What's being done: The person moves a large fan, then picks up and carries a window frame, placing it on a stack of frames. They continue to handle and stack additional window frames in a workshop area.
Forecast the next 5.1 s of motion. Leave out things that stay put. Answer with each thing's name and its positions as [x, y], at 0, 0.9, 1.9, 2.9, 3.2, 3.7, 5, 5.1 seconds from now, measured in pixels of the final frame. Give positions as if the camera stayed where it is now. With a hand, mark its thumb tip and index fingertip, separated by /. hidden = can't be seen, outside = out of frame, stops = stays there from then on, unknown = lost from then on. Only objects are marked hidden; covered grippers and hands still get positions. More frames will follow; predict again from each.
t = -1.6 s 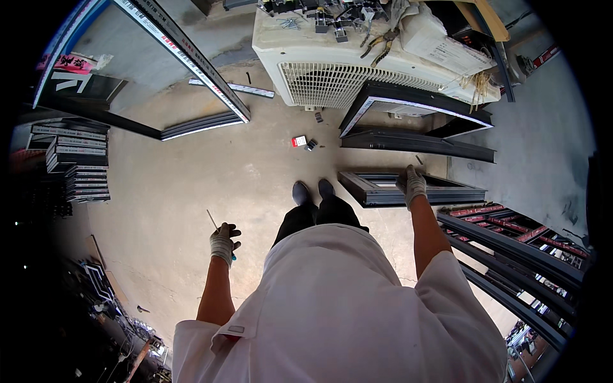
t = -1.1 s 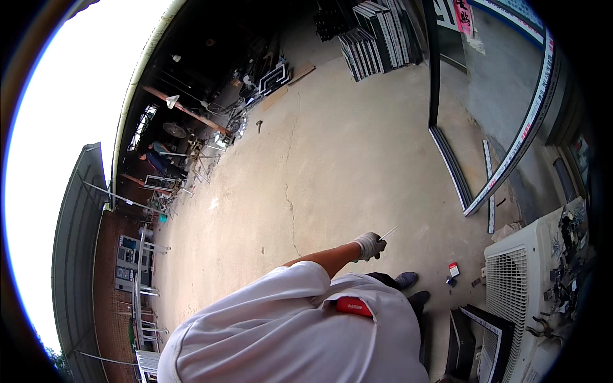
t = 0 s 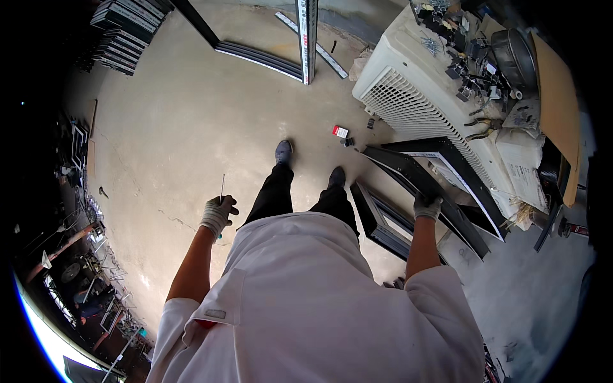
black window frame with white tape: [421, 193] [294, 87] [295, 87] [250, 93] [262, 92] [271, 83] [300, 60] [297, 60]
teal T-handle hex key: [221, 203] [185, 157] [236, 77] [175, 80] [188, 79] [194, 70] [270, 44] [269, 45]
left hand: [231, 196]/[235, 203] [194, 147]/[199, 155] [250, 63]/[252, 69] [181, 63]/[180, 70] [197, 63]/[198, 67] [201, 52]/[204, 56] [280, 28]/[282, 34] [281, 27]/[284, 34]
right hand: [441, 195]/[435, 186] [296, 78]/[291, 78] [351, 127]/[351, 126] [272, 102]/[269, 102] [285, 98]/[283, 98] [282, 88]/[280, 87] [446, 174]/[441, 176] [455, 176]/[448, 177]

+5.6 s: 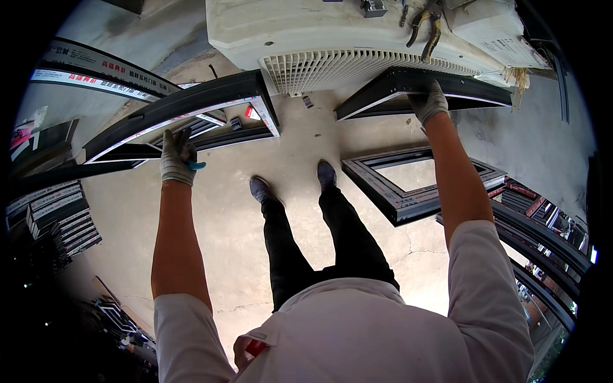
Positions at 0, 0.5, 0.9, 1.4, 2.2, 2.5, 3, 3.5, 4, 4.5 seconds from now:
black window frame with white tape: [421, 94] [421, 110] [404, 130] [326, 150] [297, 152] [264, 156] [198, 162] [201, 143] stops
teal T-handle hex key: [177, 157] [272, 233] [280, 245] [233, 243] [204, 233] [177, 233] [153, 217] [161, 177] [196, 216] [281, 285]
left hand: [168, 133]/[182, 133] [277, 216]/[283, 220] [288, 220]/[292, 225] [228, 224]/[247, 223] [195, 211]/[207, 211] [163, 213]/[174, 209] [136, 197]/[149, 190] [142, 156]/[153, 154] [184, 194]/[197, 191] [280, 266]/[288, 268]
right hand: [428, 80]/[420, 77] [430, 101]/[420, 99] [399, 134]/[386, 133] [252, 186]/[256, 182] [322, 147]/[319, 147] [275, 159]/[275, 158] [177, 179]/[179, 181] [266, 223]/[270, 221] [427, 222]/[421, 226] [457, 186]/[441, 182]

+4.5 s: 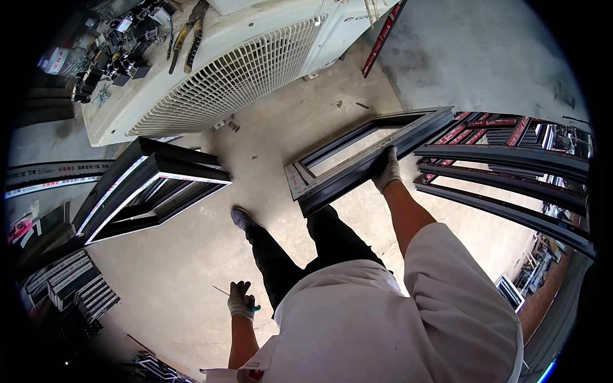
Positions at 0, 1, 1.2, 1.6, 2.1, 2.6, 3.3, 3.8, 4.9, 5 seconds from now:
black window frame with sash and handle: [364, 155] [349, 125] [336, 113] [309, 96] [305, 91] [299, 91] [290, 104] stops
teal T-handle hex key: [238, 299] [248, 310] [253, 307] [255, 308] [258, 303] [262, 302] [250, 277] [237, 311] [216, 340] [205, 338]
left hand: [230, 282]/[241, 282] [240, 293]/[251, 292] [246, 291]/[256, 291] [247, 294]/[258, 291] [248, 288]/[259, 286] [253, 286]/[264, 284] [241, 270]/[254, 260] [226, 307]/[236, 299] [205, 336]/[211, 326] [195, 334]/[201, 325]
right hand: [394, 147]/[378, 150] [368, 114]/[363, 110] [355, 104]/[351, 99] [320, 81]/[317, 80] [310, 64]/[308, 63] [305, 54]/[304, 58] [284, 212]/[282, 206] [215, 215]/[215, 206] [127, 214]/[123, 204] [128, 222]/[124, 214]

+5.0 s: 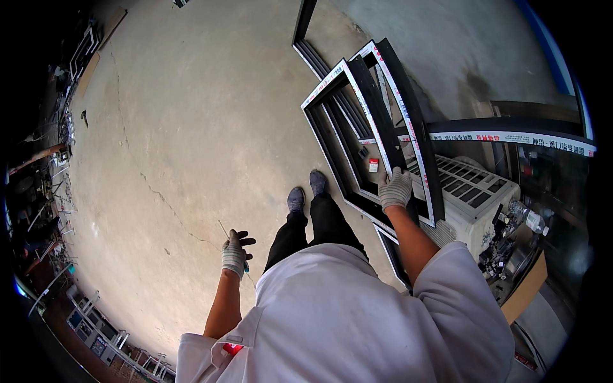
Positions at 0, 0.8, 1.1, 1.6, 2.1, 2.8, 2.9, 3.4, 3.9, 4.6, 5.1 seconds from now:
black window frame with white tape: [356, 146] [347, 163] [333, 134] [222, 107] [130, 123] [86, 186] [85, 190] [82, 223] [77, 246] [80, 269] [79, 286]
teal T-handle hex key: [233, 245] [211, 270] [196, 263] [151, 249] [133, 255] [112, 271] [108, 271] [106, 278] [85, 286] [71, 285] [73, 298]
left hand: [233, 230]/[247, 234] [206, 255]/[221, 256] [189, 253]/[204, 252] [142, 244]/[152, 238] [127, 254]/[134, 246] [107, 271]/[110, 264] [105, 272]/[108, 266] [105, 279]/[105, 273] [82, 284]/[84, 281] [66, 284]/[69, 280] [71, 297]/[71, 296]
right hand: [386, 174]/[395, 172] [349, 157]/[358, 159] [329, 145]/[345, 144] [141, 149]/[162, 136] [93, 183]/[104, 169] [75, 227]/[80, 215] [73, 225]/[77, 214] [63, 245]/[66, 233] [63, 266]/[64, 258] [67, 283]/[68, 276] [68, 296]/[67, 293]

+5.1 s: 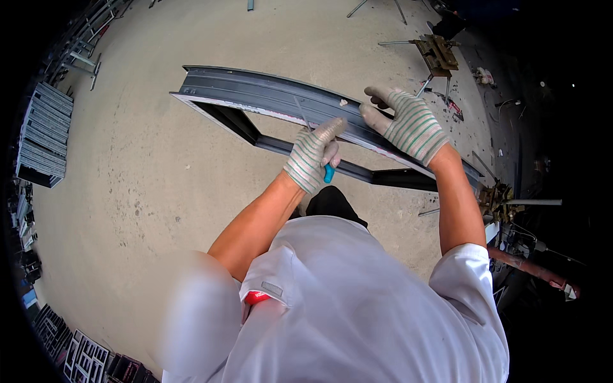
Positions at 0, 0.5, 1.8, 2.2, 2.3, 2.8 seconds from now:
black window frame with white tape: [321, 134] outside hidden hidden hidden hidden
teal T-handle hex key: [314, 139] outside hidden hidden hidden hidden
left hand: [341, 120]/[339, 130] outside unknown
right hand: [370, 110]/[381, 97] [393, 25]/[412, 22] outside outside outside outside

